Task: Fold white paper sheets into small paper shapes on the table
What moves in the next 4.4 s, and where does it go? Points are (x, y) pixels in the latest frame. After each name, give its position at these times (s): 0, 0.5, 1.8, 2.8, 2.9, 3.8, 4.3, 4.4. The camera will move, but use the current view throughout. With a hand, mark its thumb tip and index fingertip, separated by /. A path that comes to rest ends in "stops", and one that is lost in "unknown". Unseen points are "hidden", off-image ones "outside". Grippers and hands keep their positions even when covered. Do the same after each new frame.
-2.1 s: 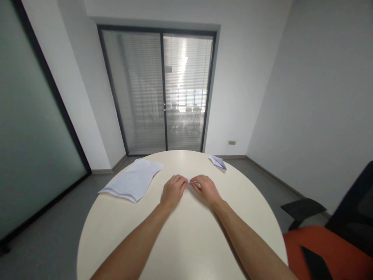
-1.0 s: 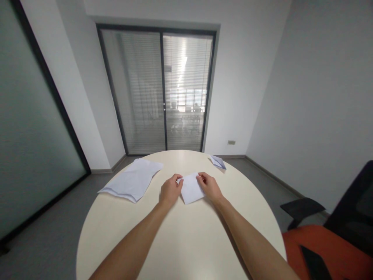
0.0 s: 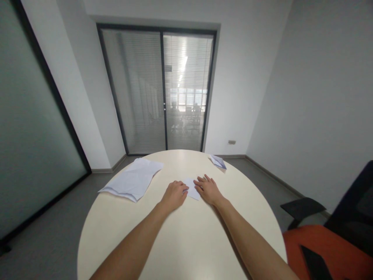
right hand: (196, 186)/(193, 182) (195, 187)/(192, 184) (191, 194)/(187, 191) (190, 196)/(186, 191) (190, 193)/(186, 191) (192, 187)/(190, 189) stops

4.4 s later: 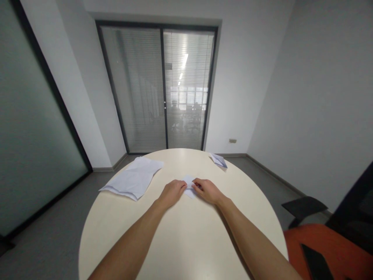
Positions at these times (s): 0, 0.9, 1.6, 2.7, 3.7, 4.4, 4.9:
left hand: (186, 187)/(187, 189) (183, 184)/(185, 185) (182, 184)/(184, 178) (181, 188)/(187, 186) (184, 189)/(187, 185) (185, 190)/(188, 186) (189, 196)/(190, 189)
right hand: (193, 186)/(192, 187) (195, 184)/(193, 182) (196, 185)/(191, 179) (194, 187)/(189, 184) (199, 182)/(200, 185) (199, 179)/(201, 183) (203, 181)/(203, 179)

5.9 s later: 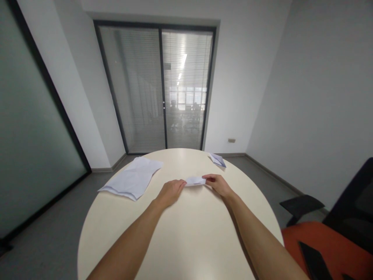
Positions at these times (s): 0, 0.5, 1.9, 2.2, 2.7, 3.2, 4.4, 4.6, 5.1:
folded white paper: (195, 181) (194, 179) (192, 192) (192, 192) (193, 192) (192, 191) (190, 186) (191, 181) (189, 185)
left hand: (185, 184)/(186, 186) (183, 182)/(186, 180) (179, 187)/(186, 187) (180, 188)/(187, 189) (181, 190)/(189, 191) (188, 192)/(188, 191) (184, 183)/(188, 179) (185, 181)/(187, 180) (184, 189)/(188, 191)
right hand: (203, 181)/(202, 178) (204, 175)/(203, 176) (204, 188)/(195, 187) (205, 189)/(195, 188) (205, 189)/(195, 187) (197, 192)/(194, 189) (197, 186)/(194, 183) (197, 180)/(195, 180) (196, 190)/(191, 190)

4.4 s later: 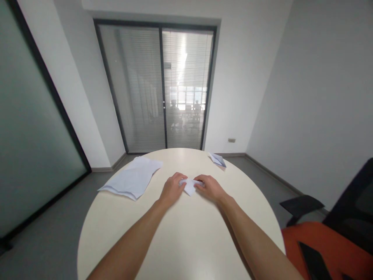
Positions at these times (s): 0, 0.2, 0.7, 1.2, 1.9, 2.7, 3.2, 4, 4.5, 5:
left hand: (184, 183)/(187, 179) (184, 181)/(187, 180) (184, 189)/(187, 190) (184, 192)/(189, 192) (185, 190)/(188, 190) (183, 186)/(183, 186) (182, 182)/(183, 181) (181, 181)/(183, 176) (182, 183)/(187, 182) (185, 190)/(191, 190)
right hand: (196, 186)/(193, 183) (197, 180)/(195, 180) (196, 190)/(191, 190) (195, 193)/(188, 182) (191, 189)/(192, 179) (193, 186)/(190, 187) (193, 186)/(190, 182) (196, 180)/(189, 177) (197, 184)/(189, 180) (198, 187)/(190, 185)

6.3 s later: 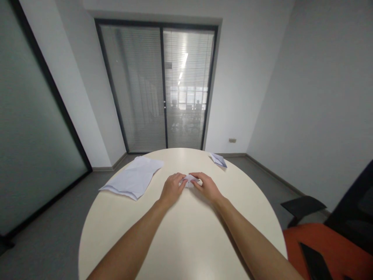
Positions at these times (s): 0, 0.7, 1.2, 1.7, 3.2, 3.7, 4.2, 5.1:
folded white paper: (189, 180) (188, 181) (190, 184) (195, 187) (191, 188) (189, 187) (189, 186) (188, 181)
left hand: (186, 181)/(187, 180) (186, 183)/(188, 182) (187, 181)/(187, 177) (190, 193)/(195, 187) (188, 193)/(188, 193) (186, 191)/(188, 190) (183, 190)/(184, 182) (185, 177)/(187, 177)
right hand: (193, 181)/(189, 175) (192, 182)/(188, 181) (194, 176)/(193, 178) (196, 179)/(196, 182) (190, 195)/(190, 182) (191, 191)/(190, 182) (192, 192)/(191, 181) (193, 179)/(189, 174)

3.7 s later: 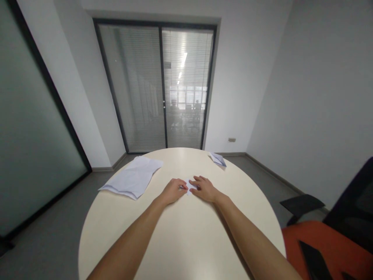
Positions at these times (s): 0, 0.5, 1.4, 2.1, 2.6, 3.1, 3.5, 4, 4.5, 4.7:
folded white paper: (189, 187) (188, 186) (187, 180) (187, 182) (186, 175) (185, 171) (185, 172) (187, 179) (189, 184) (189, 184)
left hand: (185, 191)/(188, 189) (182, 189)/(184, 181) (185, 177)/(186, 177) (181, 175)/(183, 175) (174, 171)/(175, 170) (168, 168)/(169, 168) (166, 167)/(167, 168) (177, 174)/(169, 166) (182, 184)/(185, 177) (183, 186)/(186, 181)
right hand: (191, 190)/(189, 182) (191, 191)/(191, 181) (193, 179)/(189, 173) (196, 175)/(194, 175) (201, 172)/(200, 172) (203, 171)/(203, 171) (204, 169)/(203, 170) (204, 175)/(204, 175) (203, 181)/(201, 179) (203, 181)/(201, 179)

